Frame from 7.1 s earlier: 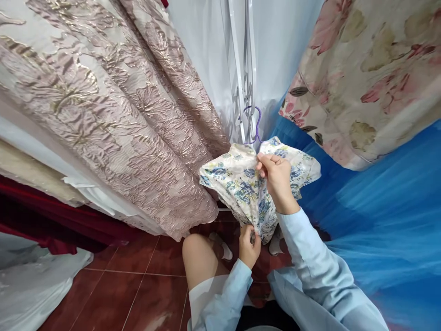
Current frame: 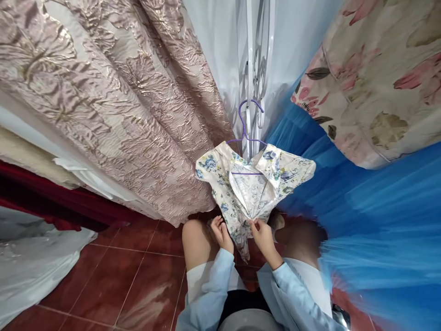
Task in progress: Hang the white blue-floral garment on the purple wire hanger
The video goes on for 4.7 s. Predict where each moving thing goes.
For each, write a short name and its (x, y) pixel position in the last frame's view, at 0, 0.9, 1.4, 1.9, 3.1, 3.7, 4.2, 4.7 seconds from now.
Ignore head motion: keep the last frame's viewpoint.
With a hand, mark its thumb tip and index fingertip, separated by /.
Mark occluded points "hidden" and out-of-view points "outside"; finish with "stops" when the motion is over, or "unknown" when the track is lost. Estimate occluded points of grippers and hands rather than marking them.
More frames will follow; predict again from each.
white blue-floral garment: (249, 191) (251, 189) (252, 191) (248, 176) (247, 184) (266, 234) (291, 255) (258, 209)
right hand: (250, 221)/(253, 230) (246, 156)/(244, 166) (256, 173)/(254, 179) (247, 188)/(248, 196) (235, 212)/(239, 200) (243, 250)/(250, 251) (318, 238)/(324, 242) (270, 168)/(266, 167)

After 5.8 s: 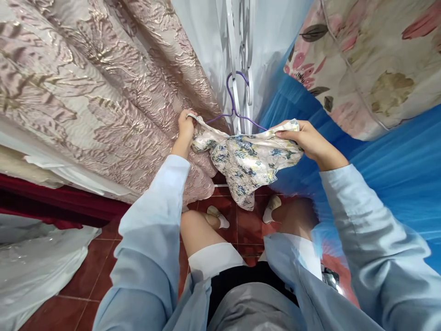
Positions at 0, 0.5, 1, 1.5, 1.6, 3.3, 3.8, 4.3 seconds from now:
white blue-floral garment: (245, 161) (251, 161) (252, 209) (197, 220) (223, 197) (236, 184) (235, 173) (245, 171)
purple wire hanger: (236, 121) (228, 119) (212, 154) (231, 146) (255, 133) (248, 124) stops
left hand: (192, 107)/(194, 114) (215, 125)/(213, 127) (213, 137)/(221, 143) (268, 127)/(270, 151) (298, 116)/(292, 145) unknown
right hand: (274, 136)/(272, 132) (274, 119)/(281, 124) (237, 179)/(236, 185) (255, 206)/(253, 201) (254, 217)/(251, 218) (246, 191)/(246, 200) (243, 106)/(244, 126) (257, 108)/(255, 127)

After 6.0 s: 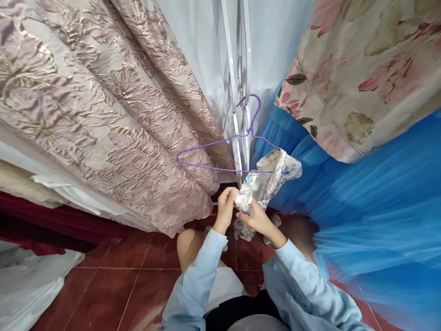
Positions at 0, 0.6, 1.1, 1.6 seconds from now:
white blue-floral garment: (265, 188) (285, 222) (265, 197) (247, 179)
left hand: (235, 190)/(237, 193) (250, 221)/(244, 227) (220, 207)/(216, 215) (194, 152)/(195, 155)
right hand: (239, 212)/(241, 199) (300, 191)/(305, 195) (291, 142)/(293, 145) unknown

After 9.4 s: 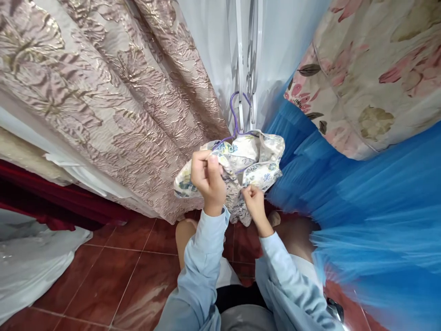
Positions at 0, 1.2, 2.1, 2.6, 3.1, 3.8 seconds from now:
white blue-floral garment: (238, 177) (245, 186) (278, 240) (258, 212) (250, 209) (248, 176)
left hand: (213, 158)/(218, 163) (225, 189)/(227, 193) (240, 230)/(228, 235) (212, 248)/(208, 237) (209, 225)/(212, 214) unknown
right hand: (244, 190)/(249, 198) (242, 218)/(244, 209) (308, 232)/(309, 228) (281, 148)/(282, 155) (267, 151)/(268, 159) (271, 152)/(270, 157)

